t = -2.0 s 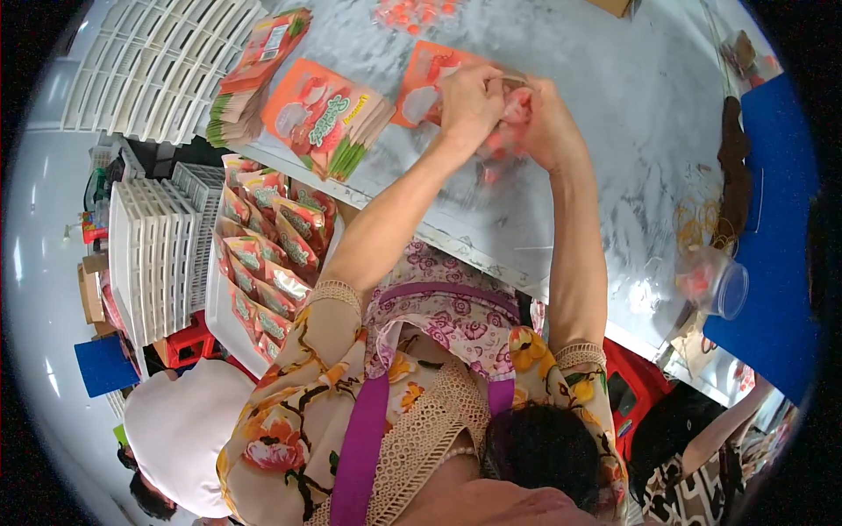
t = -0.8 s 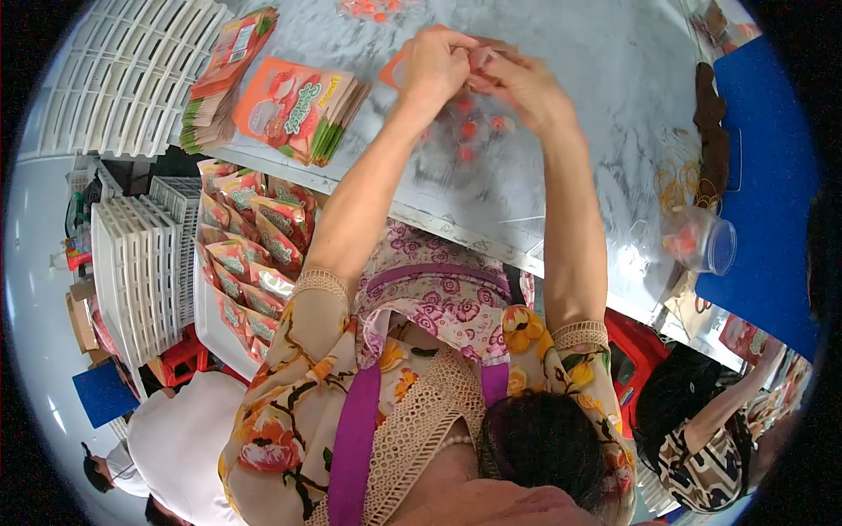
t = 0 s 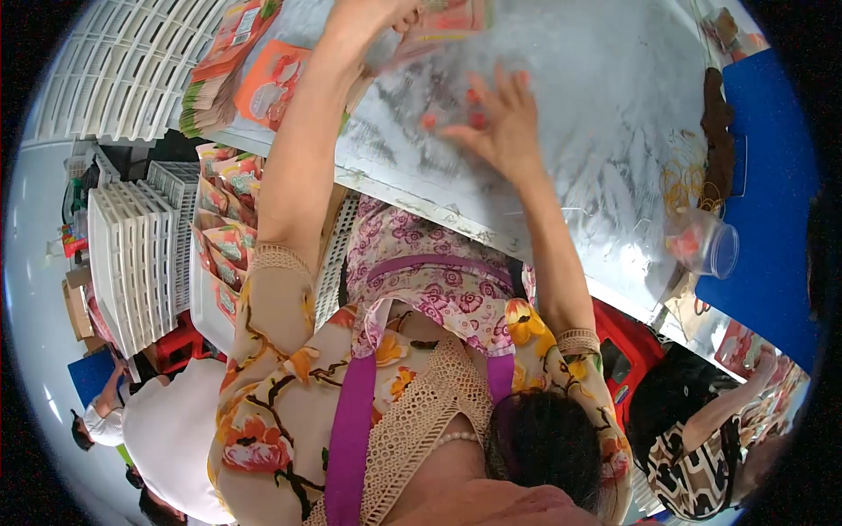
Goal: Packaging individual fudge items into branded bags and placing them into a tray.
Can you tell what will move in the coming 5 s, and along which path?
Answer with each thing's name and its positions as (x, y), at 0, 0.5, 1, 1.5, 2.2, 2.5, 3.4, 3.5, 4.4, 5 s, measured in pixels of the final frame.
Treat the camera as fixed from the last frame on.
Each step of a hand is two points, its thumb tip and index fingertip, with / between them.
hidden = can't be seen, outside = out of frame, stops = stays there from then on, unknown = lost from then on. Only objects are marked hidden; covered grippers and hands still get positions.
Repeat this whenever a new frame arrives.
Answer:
orange fudge pouch: (441, 26) (431, 38) (485, 49) (478, 59) (482, 11) (491, 67) (450, 109) (435, 109) (353, 164) (219, 192)
handful of wrapped red fudge: (474, 110) (508, 89) (580, 42) (541, 18) hidden hidden hidden hidden hidden hidden
left hand: outside outside (477, 18)/(489, 15) (491, 17)/(504, 10) outside (432, 17)/(427, 5) (432, 82)/(426, 65) (422, 90)/(415, 72) (334, 142)/(339, 136) (236, 219)/(172, 209)
right hand: (457, 116)/(476, 79) (492, 92)/(496, 80) (594, 16)/(583, 10) outside (495, 62)/(515, 23) (543, 74)/(545, 64) (495, 75)/(497, 56) (479, 81)/(477, 60) (384, 118)/(395, 105) (237, 196)/(248, 175)

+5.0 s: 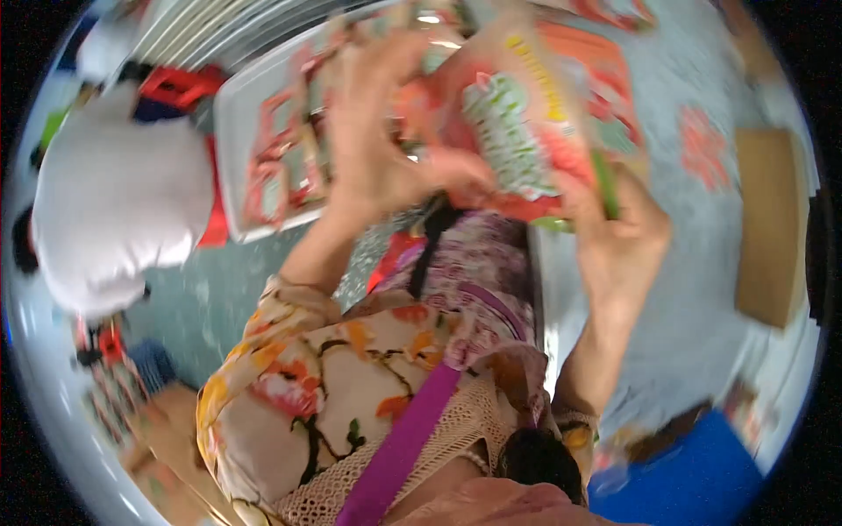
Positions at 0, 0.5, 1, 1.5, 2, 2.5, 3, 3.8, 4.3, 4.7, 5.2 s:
orange fudge pouch: (513, 129) (254, 61) (323, 50) hidden hidden hidden hidden hidden hidden hidden hidden
large bunch of wrapped red fudge: (704, 147) (704, 147) (704, 147) (676, 247) (650, 321) (643, 321) (631, 334) stops
left hand: (490, 169)/(452, 53) (259, 75)/(256, 56) (315, 96)/(311, 75) (565, 231)/(582, 223) (614, 290)/(643, 282) (604, 306)/(630, 298) (649, 210)/(669, 197) (669, 127)/(675, 123) (658, 131)/(663, 124) (635, 182)/(670, 185) (623, 238)/(662, 238)
right hand: (539, 177)/(558, 172) (523, 136)/(519, 108) (705, 172)/(721, 167) (666, 239)/(677, 228) (669, 341)/(673, 326) (646, 319)/(653, 301) (643, 329)/(654, 315) (659, 320)/(667, 310) (665, 320)/(669, 311) (663, 323)/(667, 314) (676, 328)/(679, 318)

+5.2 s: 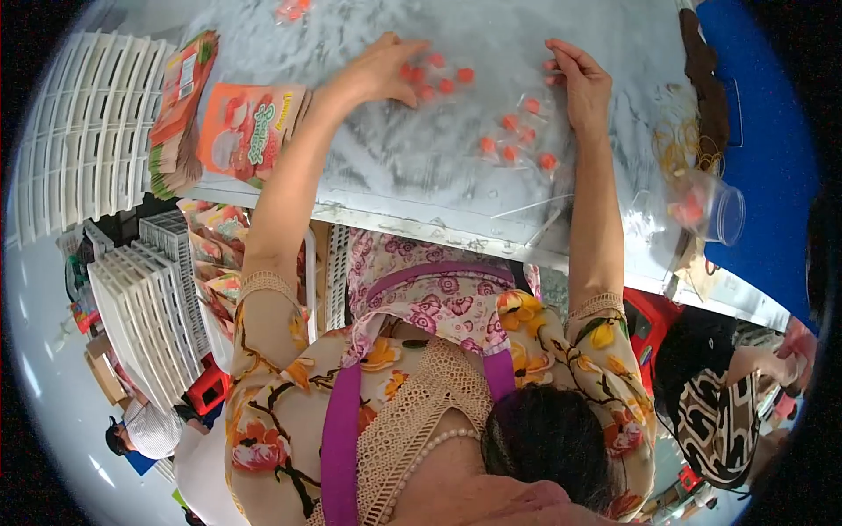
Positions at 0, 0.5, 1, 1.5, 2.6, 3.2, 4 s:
large bunch of wrapped red fudge: (516, 135) (516, 135) (516, 135) (516, 135) (513, 121) (491, 105) (474, 98)
left hand: (416, 102)/(434, 48) outside outside (303, 1)/outside (426, 42)/(422, 28) (497, 67)/(504, 60) (483, 57)/(495, 55)
right hand: (562, 53)/(552, 44) (575, 70)/(568, 62) (573, 63)/(565, 55) (570, 63)/(562, 56) (513, 160)/(546, 85) (469, 144)/(508, 55) (451, 155)/(510, 74)

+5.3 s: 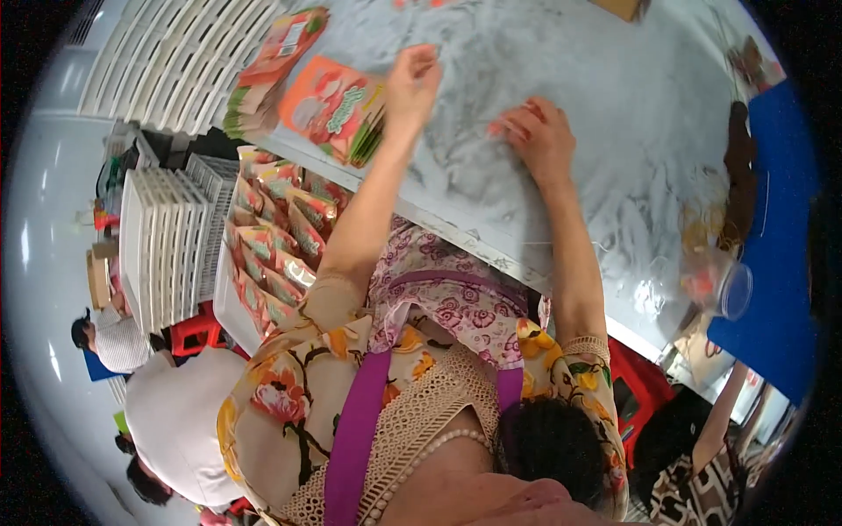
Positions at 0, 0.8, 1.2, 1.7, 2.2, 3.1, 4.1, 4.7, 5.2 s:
orange fudge pouch: (335, 108) (332, 108) (330, 110) (325, 106) (367, 80) (471, 67) (488, 93) (477, 92) (485, 67)
large bunch of wrapped red fudge: (516, 128) (503, 110) (451, 110) (436, 114) (457, 105) (540, 132) hidden hidden hidden
left hand: (435, 69)/(428, 52) (350, 117)/(355, 122) (364, 132)/(364, 134) (366, 120)/(363, 112) (420, 96)/(423, 99) (511, 106)/(533, 89) (540, 105)/(548, 95) (523, 90)/(531, 81) (476, 44)/(484, 38)
right hand: (514, 130)/(511, 116) (487, 94)/(494, 89) (428, 92)/(432, 88) (412, 96)/(420, 87) (437, 97)/(441, 90) (540, 106)/(536, 106) (538, 107)/(530, 113) (538, 101)/(528, 88) (599, 94)/(600, 66)

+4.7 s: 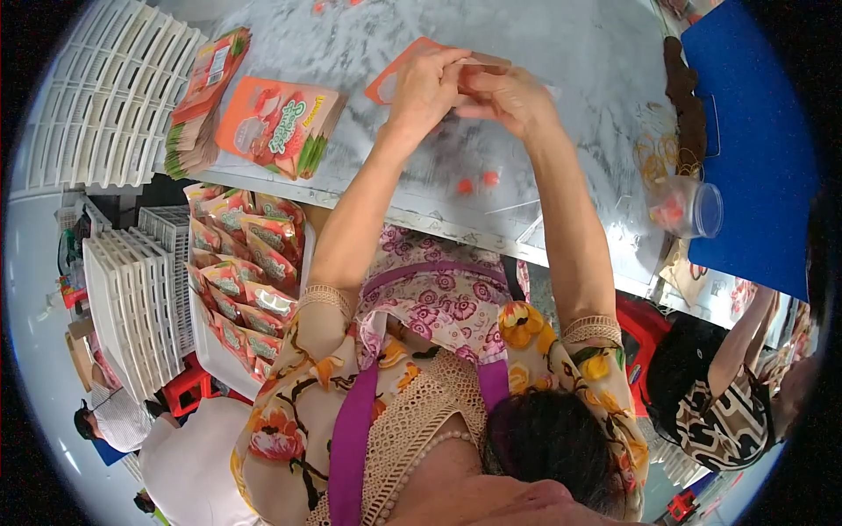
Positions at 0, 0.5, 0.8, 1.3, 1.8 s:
orange fudge pouch: (410, 71) (417, 45) (352, 63) (349, 73) (364, 65)
few wrapped red fudge pieces: (478, 181) (478, 181) (478, 181) (458, 114) (417, 124)
left hand: (455, 62)/(461, 53) (401, 28)/(408, 21) (325, 38)/(328, 27) (319, 52)/(325, 39) (330, 50)/(337, 37)
right hand: (471, 69)/(459, 60) (531, 51)/(526, 25) (509, 123)/(510, 96) (464, 121)/(467, 106) (427, 127)/(431, 111)

